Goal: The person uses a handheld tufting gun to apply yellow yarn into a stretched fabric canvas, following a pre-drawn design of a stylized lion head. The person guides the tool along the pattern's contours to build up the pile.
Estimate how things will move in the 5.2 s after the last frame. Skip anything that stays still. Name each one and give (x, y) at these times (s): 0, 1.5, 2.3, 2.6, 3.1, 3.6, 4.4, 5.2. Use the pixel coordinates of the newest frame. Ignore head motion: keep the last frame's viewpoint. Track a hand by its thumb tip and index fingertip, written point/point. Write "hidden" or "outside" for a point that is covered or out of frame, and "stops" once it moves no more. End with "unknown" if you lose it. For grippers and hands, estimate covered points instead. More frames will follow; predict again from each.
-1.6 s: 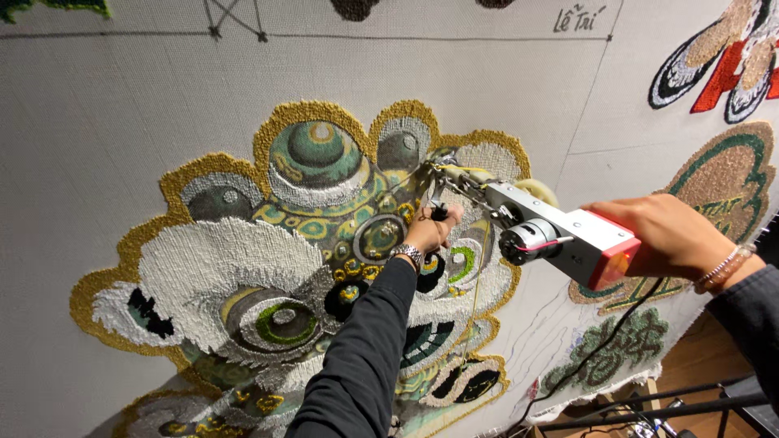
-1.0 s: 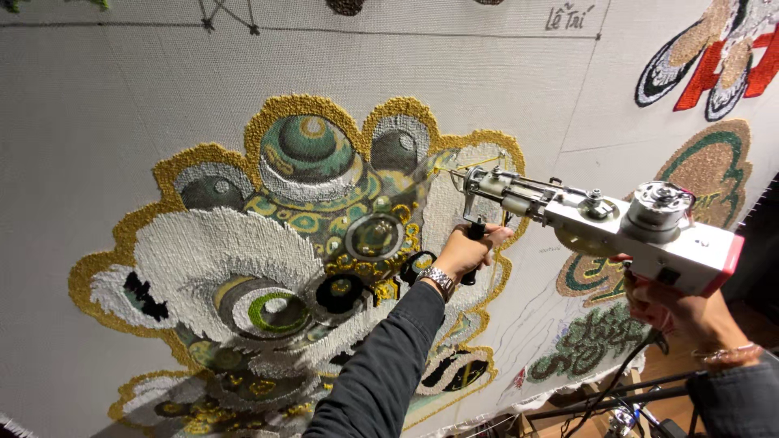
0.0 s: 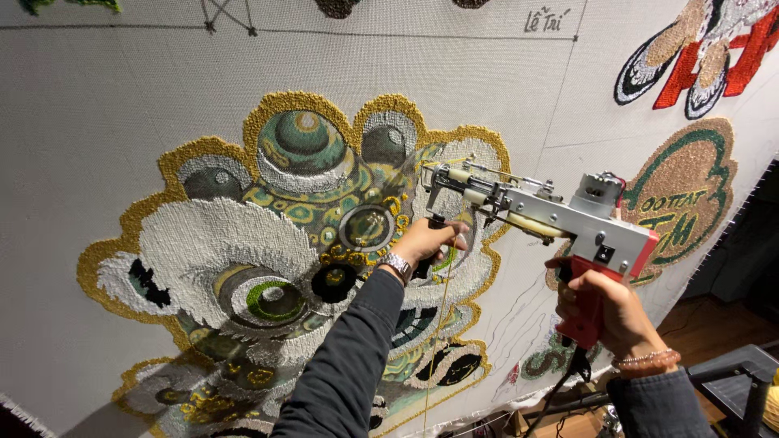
silver and red tufting gun: (562, 219) (564, 206) (523, 188) (526, 188) (530, 192) (533, 200) (578, 232) (557, 220)
left hand: (460, 230)/(463, 234) (462, 221)/(457, 227) (431, 194)/(425, 206) (427, 192)/(407, 193) (431, 195)/(415, 209) (438, 199)/(425, 210) (472, 228)/(480, 226) (462, 228)/(465, 231)
right hand: (580, 279)/(557, 272) (576, 261)/(551, 255) (516, 234)/(509, 245) (516, 234)/(502, 237) (517, 241)/(505, 241) (518, 249)/(503, 247) (579, 295)/(551, 286) (564, 281)/(537, 272)

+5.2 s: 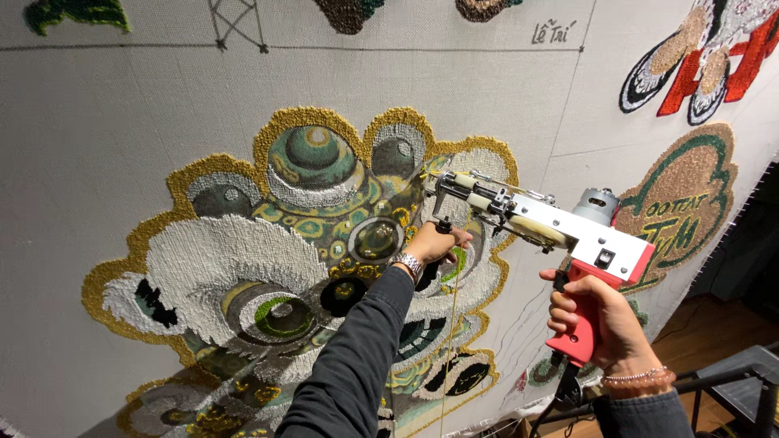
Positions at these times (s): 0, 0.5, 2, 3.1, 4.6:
silver and red tufting gun: (562, 226) (542, 212) (537, 205) (571, 239) (564, 224)
left hand: (467, 235)/(469, 239) (461, 221)/(458, 226) (446, 207)/(438, 218) (470, 239)/(472, 242) (466, 237)/(467, 240)
right hand: (572, 287)/(544, 278) (543, 269)/(522, 261) (527, 257)/(509, 252) (574, 298)/(543, 287) (567, 281)/(540, 272)

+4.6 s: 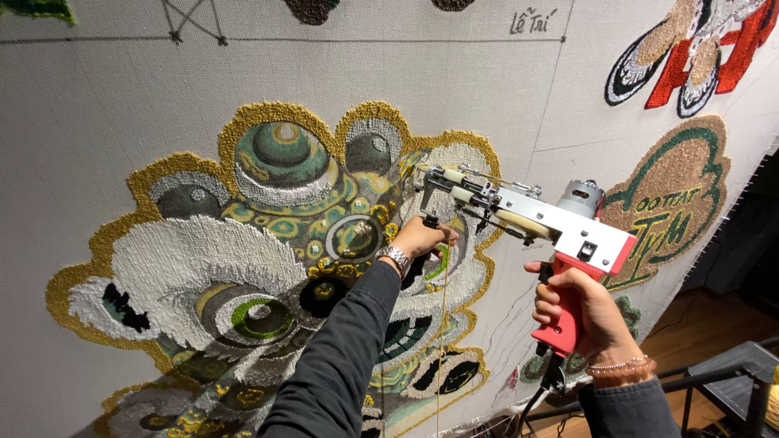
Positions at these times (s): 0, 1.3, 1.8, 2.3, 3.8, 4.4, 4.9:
silver and red tufting gun: (551, 219) (506, 195) (533, 205) (583, 215) (507, 196) (519, 195) (530, 201)
left hand: (453, 234)/(454, 236) (427, 201)/(417, 217) (455, 208)/(449, 203) (480, 224)/(478, 229) (448, 206)/(444, 210) (444, 195)/(438, 205) (453, 202)/(448, 207)
right hand: (554, 278)/(528, 270) (516, 251)/(509, 249) (541, 261)/(528, 260) (596, 282)/(571, 275) (526, 247)/(519, 238) (522, 245)/(520, 247) (533, 256)/(517, 245)

